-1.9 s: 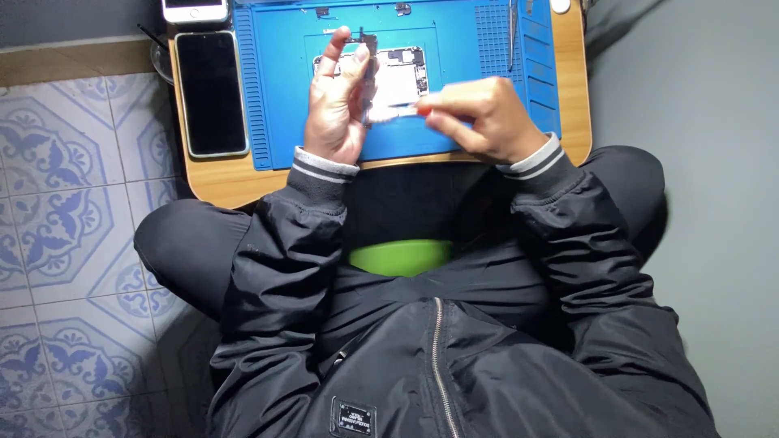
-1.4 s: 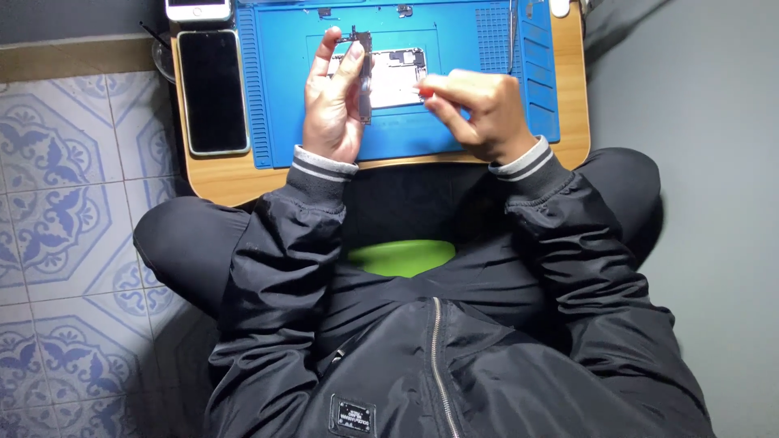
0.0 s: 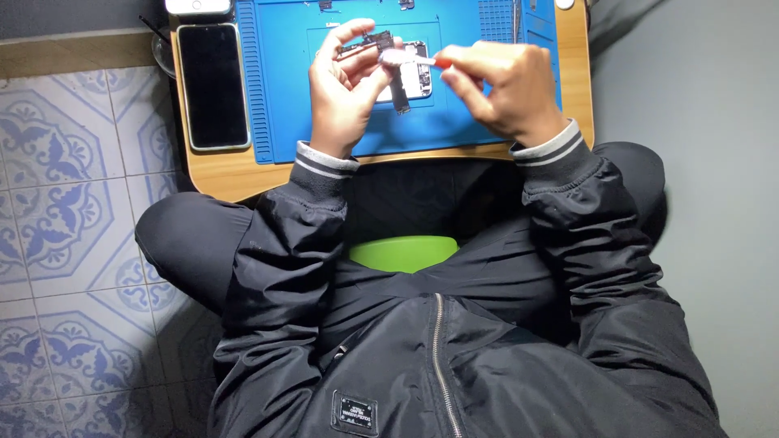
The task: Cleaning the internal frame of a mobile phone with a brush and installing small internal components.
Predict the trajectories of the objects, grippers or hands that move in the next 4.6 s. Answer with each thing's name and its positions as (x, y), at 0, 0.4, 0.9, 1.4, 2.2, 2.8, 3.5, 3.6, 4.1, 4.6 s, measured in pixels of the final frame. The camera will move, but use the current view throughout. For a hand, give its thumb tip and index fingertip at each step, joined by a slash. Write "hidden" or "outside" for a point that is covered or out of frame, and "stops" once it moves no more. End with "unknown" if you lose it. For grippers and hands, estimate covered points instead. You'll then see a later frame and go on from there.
red and white toothbrush: (443, 63) (451, 44) (446, 41) (475, 15) (564, 0) outside (558, 24) stops
black phone logic board: (394, 71) (397, 74) (395, 74) (393, 69) (362, 71) (354, 75) (351, 63) (349, 63) (358, 51) (358, 54)
left hand: (396, 71)/(369, 23) (396, 81)/(384, 43) (399, 82)/(397, 47) (395, 79)/(389, 32) (356, 45)/(355, 36) (339, 56)/(356, 29) (337, 50)/(326, 18) (334, 51)/(325, 20) (348, 48)/(335, 20) (350, 50)/(334, 21)
right hand: (443, 68)/(440, 60) (451, 48)/(449, 41) (447, 45)/(444, 38) (473, 23)/(469, 7) (571, 14)/(575, 10) (553, 5)/(561, 8) (402, 225)/(405, 219) (424, 215)/(415, 211) (424, 209)/(421, 203) (417, 208)/(421, 202)

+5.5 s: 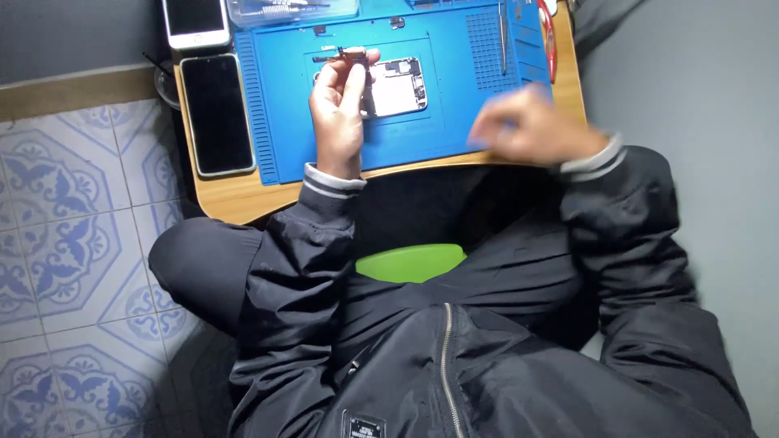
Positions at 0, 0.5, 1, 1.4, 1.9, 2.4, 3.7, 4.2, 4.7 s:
red and white toothbrush: (548, 29) (540, 12) (482, 52) (445, 82) (444, 86) (442, 72) (448, 68) (443, 77) (440, 79)
black phone logic board: (363, 71) (381, 81) (388, 77) (395, 83) (395, 87) (396, 88) (389, 85) stops
left hand: (361, 69)/(364, 55) (374, 83)/(352, 43) (383, 83)/(355, 41) (394, 100)/(367, 43) (390, 102)/(367, 47) (395, 106)/(374, 51) (385, 98)/(362, 42) stops
right hand: (480, 134)/(476, 139) (549, 24)/(553, 24) (495, 65)/(481, 63) (452, 89)/(445, 81) (452, 93)/(447, 84) (448, 77)/(443, 72) (454, 73)/(450, 68) (450, 81)/(445, 78) (447, 84)/(442, 77)

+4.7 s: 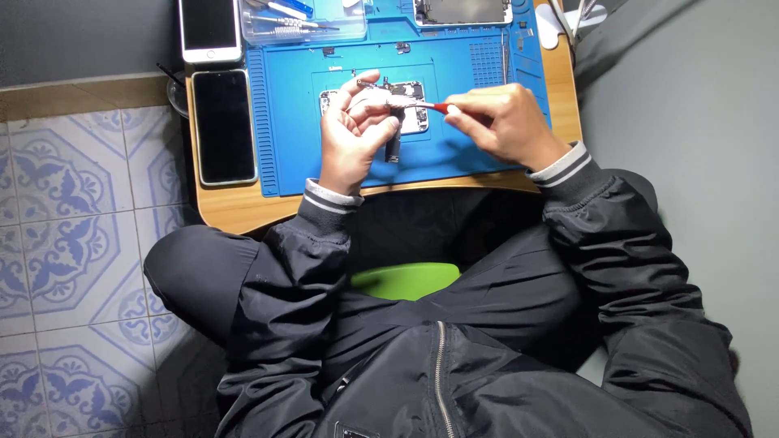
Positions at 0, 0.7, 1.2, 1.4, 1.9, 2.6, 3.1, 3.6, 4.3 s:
red and white toothbrush: (443, 108) (449, 95) (447, 92) (449, 96) (446, 96) (443, 109) (433, 137) (431, 121) (428, 142)
black phone logic board: (396, 116) (396, 111) (391, 108) (394, 108) (396, 110) (393, 101) (383, 98) (376, 109) (378, 110)
left hand: (394, 126)/(373, 75) (393, 123)/(371, 73) (388, 119)/(365, 70) (389, 120)/(369, 72) (392, 123)/(372, 74) (395, 133)/(363, 68) (379, 107)/(357, 74) (370, 107)/(358, 75) (369, 102)/(365, 94)
right hand: (450, 113)/(445, 106) (456, 100)/(449, 97) (454, 98)/(450, 92) (456, 103)/(448, 98) (452, 101)/(448, 95) (448, 114)/(442, 110) (441, 141)/(434, 134) (437, 121)/(437, 118) (440, 142)/(434, 136)

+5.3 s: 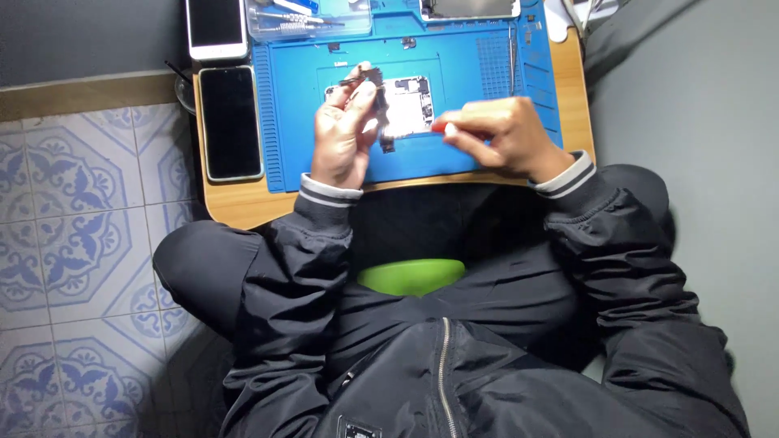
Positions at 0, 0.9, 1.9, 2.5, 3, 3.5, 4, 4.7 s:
red and white toothbrush: (439, 125) (460, 85) (451, 98) (458, 90) (461, 60) (464, 70) (431, 97) (426, 114)
black phone logic board: (380, 102) (400, 112) (423, 125) (412, 146) (400, 97) (397, 121) (391, 115) (393, 127)
left hand: (370, 94)/(368, 72) (396, 108)/(367, 66) (421, 127)/(417, 106) (429, 134)/(432, 120) (409, 113)/(392, 73) (398, 115)/(401, 96) (391, 102)/(391, 89) (393, 109)/(404, 109)
right hand: (446, 133)/(438, 129) (464, 91)/(458, 81) (453, 101)/(448, 98) (434, 120)/(443, 127) (441, 113)/(437, 116) (464, 82)/(457, 80) (439, 102)/(431, 123) (433, 114)/(428, 131)

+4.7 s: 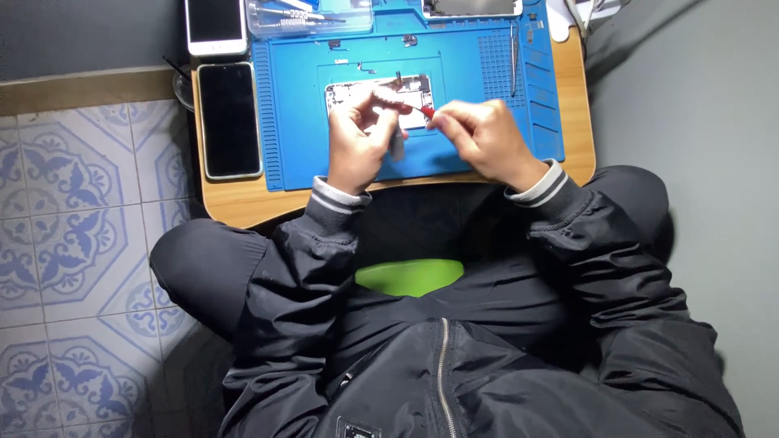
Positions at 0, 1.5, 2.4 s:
black phone logic board: (394, 124) (381, 109) (377, 115)
left hand: (394, 106)/(406, 106) (375, 103)/(393, 94) (331, 88)/(375, 62)

